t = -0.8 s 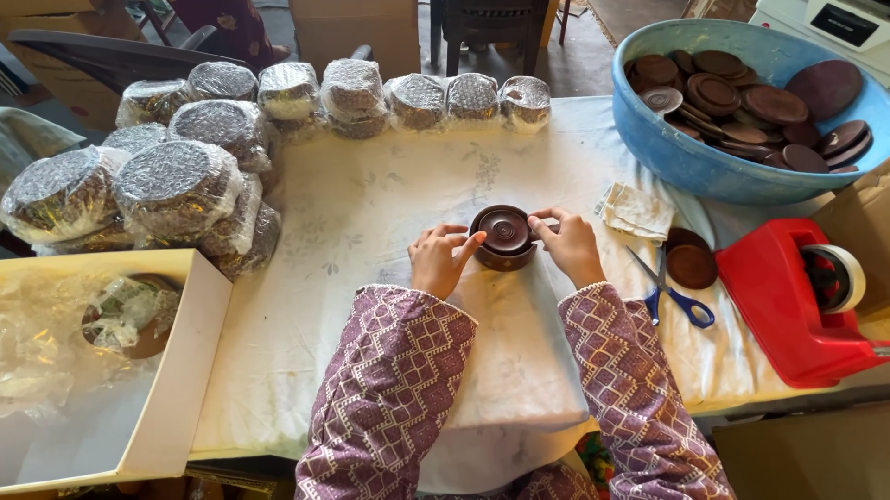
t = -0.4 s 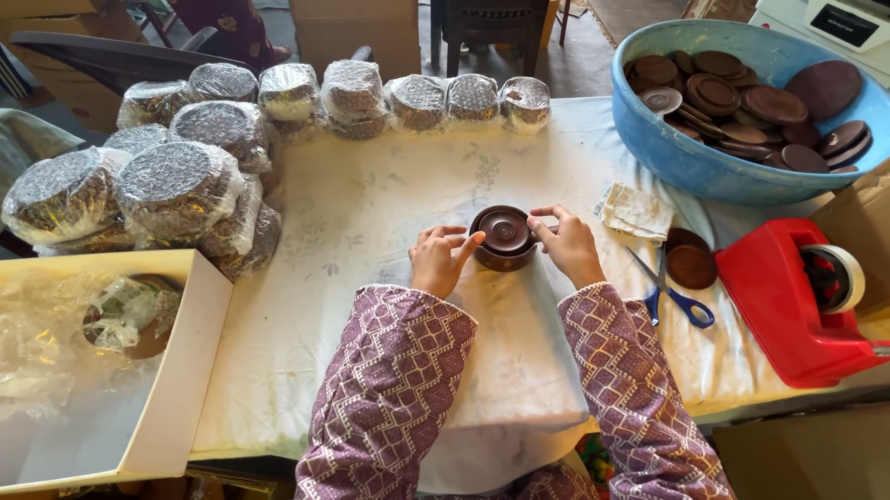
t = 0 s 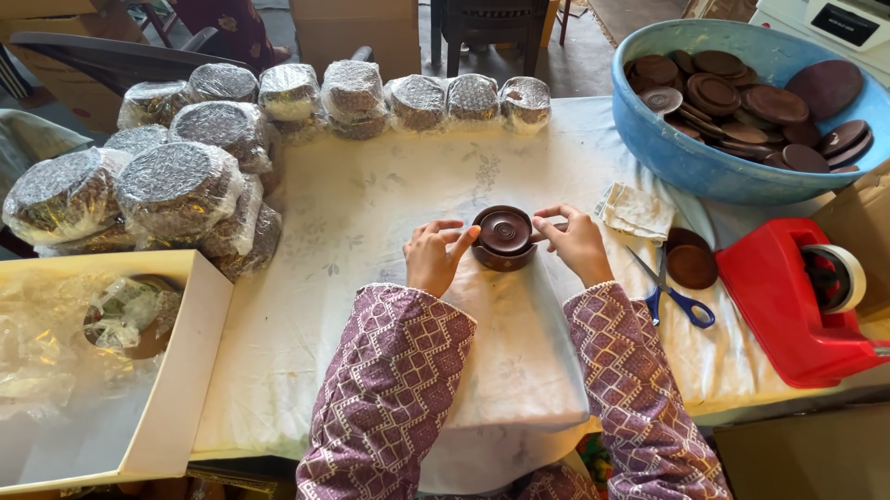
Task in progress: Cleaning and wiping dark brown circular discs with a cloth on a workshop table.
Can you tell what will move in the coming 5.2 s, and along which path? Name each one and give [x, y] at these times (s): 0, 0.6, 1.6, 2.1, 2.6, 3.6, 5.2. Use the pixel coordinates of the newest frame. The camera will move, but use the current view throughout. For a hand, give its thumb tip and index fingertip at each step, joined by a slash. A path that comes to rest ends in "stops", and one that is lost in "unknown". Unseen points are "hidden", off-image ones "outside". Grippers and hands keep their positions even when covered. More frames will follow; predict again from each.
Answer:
left hand: [477, 233]/[466, 237] [476, 234]/[471, 239] [500, 262]/[495, 231] [495, 257]/[490, 228] [496, 257]/[487, 226] [495, 274]/[461, 206] outside/[608, 471]
right hand: [535, 221]/[538, 215] [535, 217]/[538, 218] [511, 250]/[518, 216] [514, 235]/[522, 214] [512, 248]/[515, 212] [507, 274]/[516, 203] [516, 237]/[548, 194]

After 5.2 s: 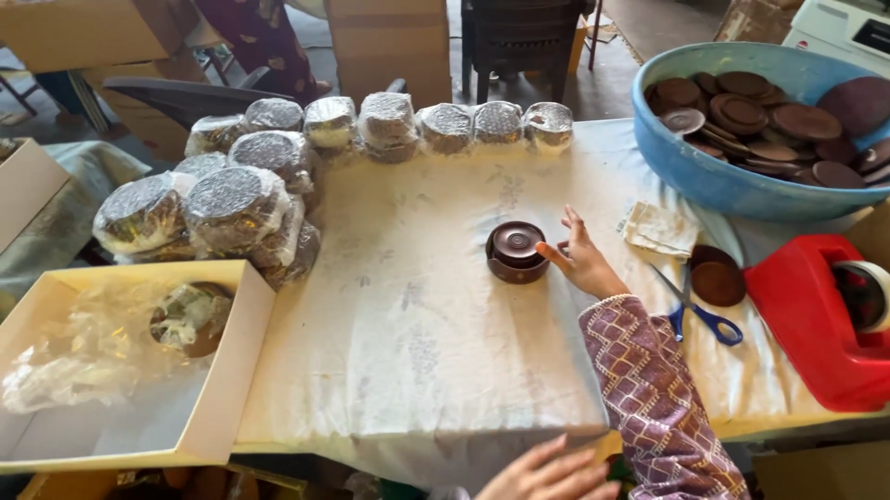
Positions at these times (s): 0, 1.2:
left hand: outside/[624, 471] [550, 261]/[534, 229]
right hand: [540, 244]/[573, 204] [620, 281]/[637, 251]

